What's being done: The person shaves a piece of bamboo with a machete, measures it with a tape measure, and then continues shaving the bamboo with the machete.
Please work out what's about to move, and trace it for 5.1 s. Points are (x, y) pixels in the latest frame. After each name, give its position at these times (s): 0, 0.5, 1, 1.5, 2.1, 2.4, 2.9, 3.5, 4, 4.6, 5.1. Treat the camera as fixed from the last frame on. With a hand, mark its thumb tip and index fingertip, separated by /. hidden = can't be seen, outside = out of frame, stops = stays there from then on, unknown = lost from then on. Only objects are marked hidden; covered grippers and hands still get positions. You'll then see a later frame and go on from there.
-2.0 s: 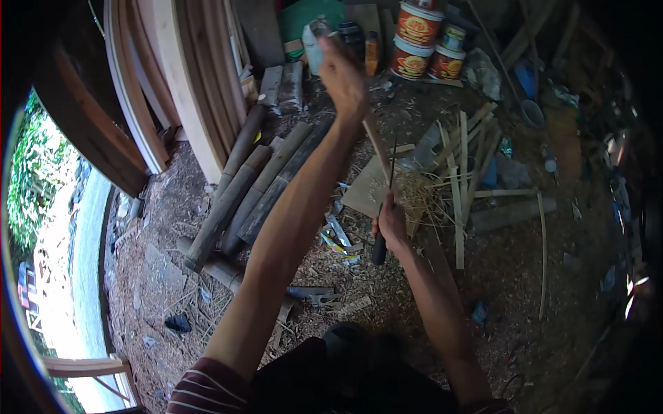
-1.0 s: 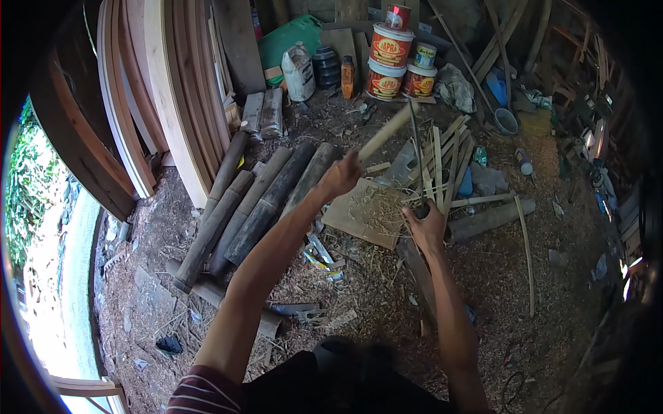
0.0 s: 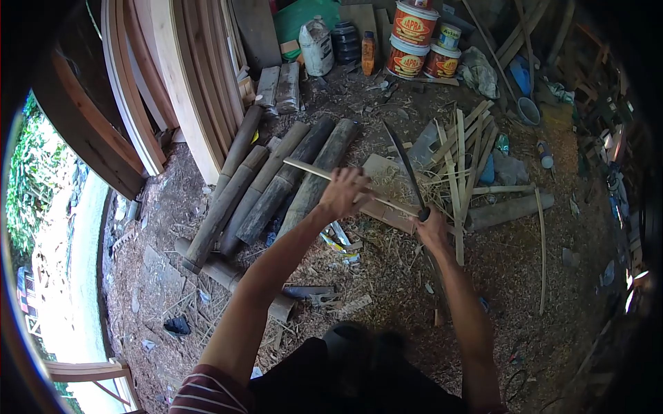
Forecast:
flat pale bamboo strip: (356, 188) (365, 147) (366, 134) (377, 135) (383, 138) (380, 137) (392, 127) (394, 123) (392, 116) (377, 108) (376, 110)
black-handled machete: (411, 178) (437, 164) (438, 155) (381, 152) (392, 180) (385, 180) (403, 173) (403, 151) (405, 126) (393, 143) (395, 139)
left hand: (373, 201)/(369, 189) (274, 85)/(306, 87) (284, 45)/(298, 60) (330, 41)/(355, 60) (335, 39)/(359, 56) (326, 36)/(348, 51) (364, 20)/(360, 32) (375, 27)/(382, 43) (385, 23)/(392, 40) (357, 20)/(360, 37) (352, 20)/(357, 37)
right hand: (412, 220)/(422, 212) (418, 203)/(429, 198) (418, 187)/(433, 182) (384, 167)/(373, 195) (393, 187)/(387, 213) (382, 190)/(372, 211) (406, 184)/(395, 209) (412, 156)/(401, 188) (415, 141)/(401, 176) (401, 159)/(389, 192) (411, 147)/(396, 179)

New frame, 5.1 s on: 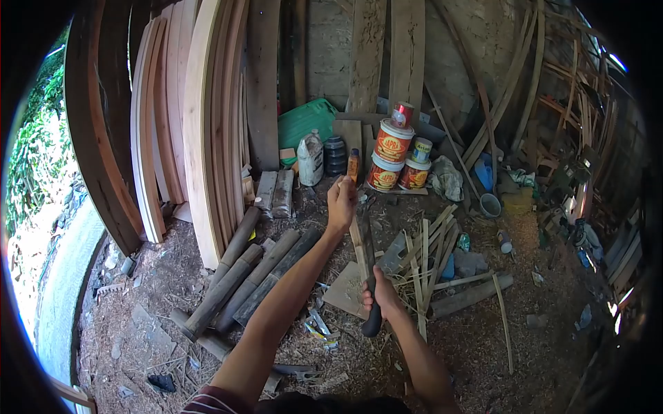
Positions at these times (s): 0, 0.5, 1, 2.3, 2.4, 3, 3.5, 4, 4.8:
flat pale bamboo strip: (357, 242) (365, 246) (365, 248) (365, 248) (367, 246) (352, 248) (361, 250) (377, 250) (371, 252)
black-handled machete: (369, 259) (376, 258) (377, 273) (371, 276) (370, 281) (366, 297) (377, 308) (376, 257) (372, 308)
left hand: (348, 176)/(350, 188) (365, 185)/(365, 194) (366, 188)/(365, 198) (352, 178)/(352, 189) (352, 179)/(354, 190) (316, 183)/(318, 194) (333, 182)/(339, 193) (378, 180)/(379, 193) (360, 177)/(363, 186)
right hand: (379, 264)/(368, 286) (385, 268)/(374, 294) (382, 275)/(376, 298) (375, 283)/(370, 304) (371, 291)/(367, 311) (366, 299)/(366, 319) (377, 312)/(374, 328) (376, 268)/(369, 289) (373, 311)/(367, 327)

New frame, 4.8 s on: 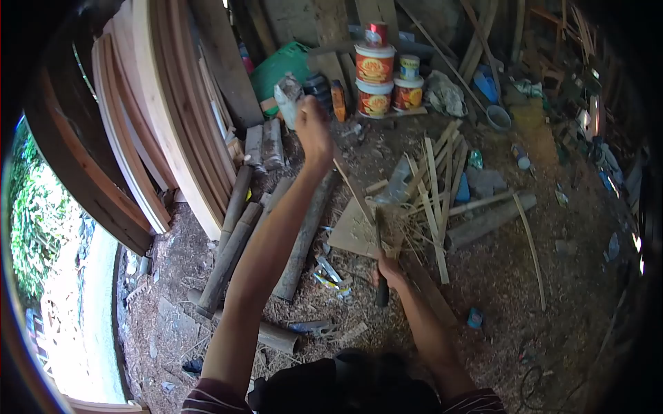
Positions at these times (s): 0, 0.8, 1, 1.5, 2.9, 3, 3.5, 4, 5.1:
flat pale bamboo strip: (347, 181) (322, 171) (316, 174) (324, 177) (319, 178) (319, 178) (326, 177) (334, 175) (318, 182)
black-handled machete: (378, 246) (344, 195) (342, 198) (357, 214) (365, 227) (361, 226) (376, 246) (362, 223) (357, 231)
left hand: (310, 97)/(319, 107) (276, 114)/(291, 128) (272, 119)/(287, 133) (285, 107)/(299, 120) (273, 113)/(289, 127) (275, 110)/(290, 123) (281, 108)/(295, 122) (298, 102)/(310, 118) (262, 127)/(276, 133)
right hand: (380, 250)/(375, 269) (344, 197)/(350, 225) (342, 204)/(347, 230) (361, 214)/(365, 239) (369, 231)/(371, 252) (364, 233)/(365, 256) (380, 249)/(379, 268) (365, 234)/(364, 257) (357, 233)/(362, 255)

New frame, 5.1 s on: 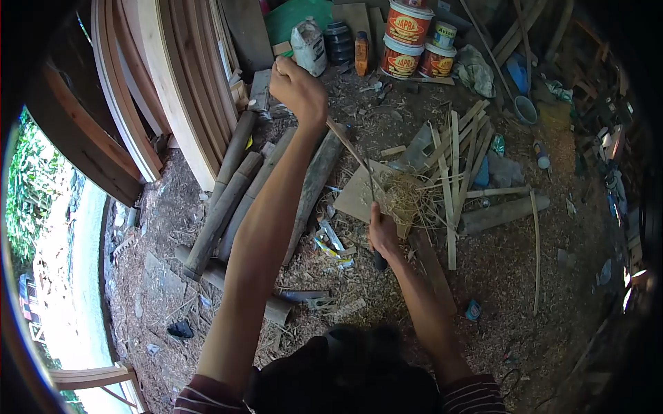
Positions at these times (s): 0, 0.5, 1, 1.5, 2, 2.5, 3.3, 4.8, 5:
flat pale bamboo strip: (344, 140) (354, 135) (357, 134) (357, 133) (358, 132) (338, 137) (327, 142) (369, 206) (380, 206)
black-handled machete: (374, 201) (391, 217) (387, 183) (392, 200) (395, 216) (388, 202) (391, 230) (389, 241) (389, 241)
left hand: (281, 63)/(297, 73) (299, 38)/(314, 47) (321, 35)/(327, 47) (320, 33)/(326, 44) (320, 31)/(325, 43) (270, 55)/(281, 65) (290, 94)/(287, 95) (351, 202)/(356, 204) (352, 200)/(357, 203)
right hand: (374, 204)/(375, 229) (397, 225)/(386, 243) (392, 186)/(386, 213) (398, 213)/(390, 233) (400, 218)/(392, 233) (389, 203)/(385, 225) (385, 247)/(395, 259) (426, 230)/(425, 217) (431, 221)/(429, 212)

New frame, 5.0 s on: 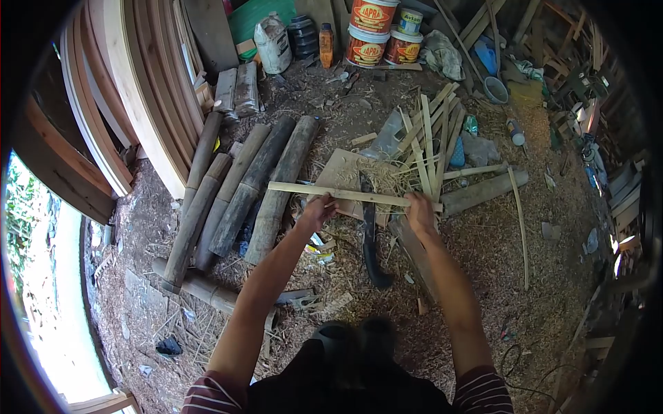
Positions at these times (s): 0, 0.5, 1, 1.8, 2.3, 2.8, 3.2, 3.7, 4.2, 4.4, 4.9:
blue tape measure: hidden hidden hidden (466, 289) (404, 211) (330, 187) (353, 183) (352, 184) (355, 186) (360, 187) (405, 193)
left hand: (326, 192)/(332, 195) (328, 185)/(334, 189) (400, 211)/(399, 216) (455, 281)/(464, 278) (401, 209)/(398, 204) (302, 184)/(300, 183) (274, 176)/(271, 175) (273, 181)/(267, 179) stops
right hand: (410, 205)/(407, 196) (412, 194)/(408, 187) (450, 217)/(455, 203) (452, 297)/(462, 282) (400, 213)/(406, 205) (328, 191)/(335, 185) (346, 186)/(355, 184) (350, 184)/(359, 183) (351, 187)/(359, 185) (356, 188)/(364, 186) (400, 194)/(405, 192)

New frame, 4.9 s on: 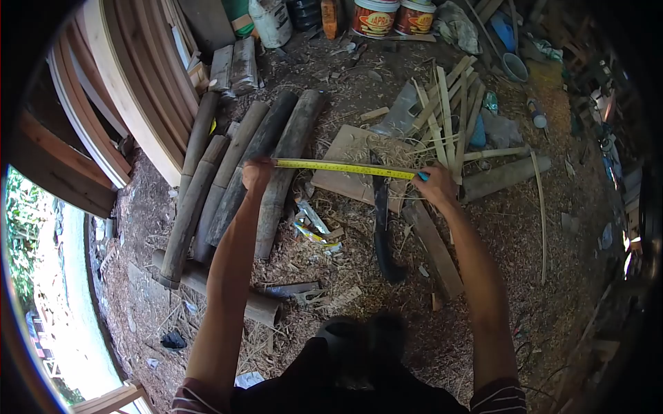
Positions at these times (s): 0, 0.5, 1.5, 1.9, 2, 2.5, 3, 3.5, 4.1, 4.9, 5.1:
blue tape measure: (423, 177) (455, 181) (477, 186) (473, 184) (472, 183) (471, 182) (473, 185) (477, 177) (421, 177) (431, 222) (432, 225)
left hand: (274, 161)/(267, 161) (274, 162)/(267, 162) (272, 161)/(265, 161) (273, 162)/(265, 160) (272, 162)/(264, 160) (270, 162)/(264, 161) (271, 162)/(265, 162) (257, 143)/(257, 144) (376, 155)/(371, 149) (424, 218)/(424, 208) (423, 223)/(428, 211)
right hand: (416, 177)/(422, 175) (449, 182)/(454, 176) (469, 186)/(473, 182) (465, 183)/(473, 184) (463, 183)/(472, 185) (463, 184)/(474, 185) (464, 186)/(477, 191) (466, 176)/(476, 174) (419, 191)/(423, 164) (422, 239)/(433, 209) (423, 242)/(438, 213)

